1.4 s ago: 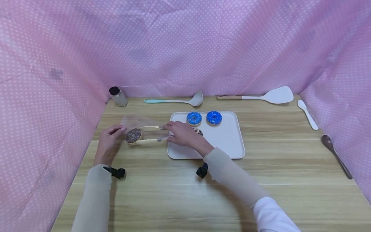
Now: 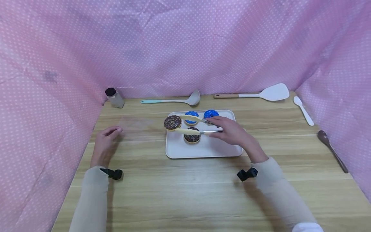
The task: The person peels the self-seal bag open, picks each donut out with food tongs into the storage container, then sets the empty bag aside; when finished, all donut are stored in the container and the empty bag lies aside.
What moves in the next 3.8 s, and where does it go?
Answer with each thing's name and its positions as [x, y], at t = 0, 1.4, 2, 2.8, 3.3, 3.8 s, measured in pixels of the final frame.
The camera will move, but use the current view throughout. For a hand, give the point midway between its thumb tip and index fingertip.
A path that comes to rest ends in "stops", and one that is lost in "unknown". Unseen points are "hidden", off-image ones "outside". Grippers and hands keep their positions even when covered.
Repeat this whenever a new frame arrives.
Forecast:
food tongs with cream tips: [201, 127] [238, 137] [239, 139] [268, 126] [278, 129] [278, 129]
chocolate sprinkled donut: [173, 122] [210, 130] stops
left hand: [117, 129] [116, 129] [116, 130] [120, 130] [121, 132] [123, 134]
right hand: [206, 128] [245, 139] [247, 141] [271, 129] [282, 132] [282, 133]

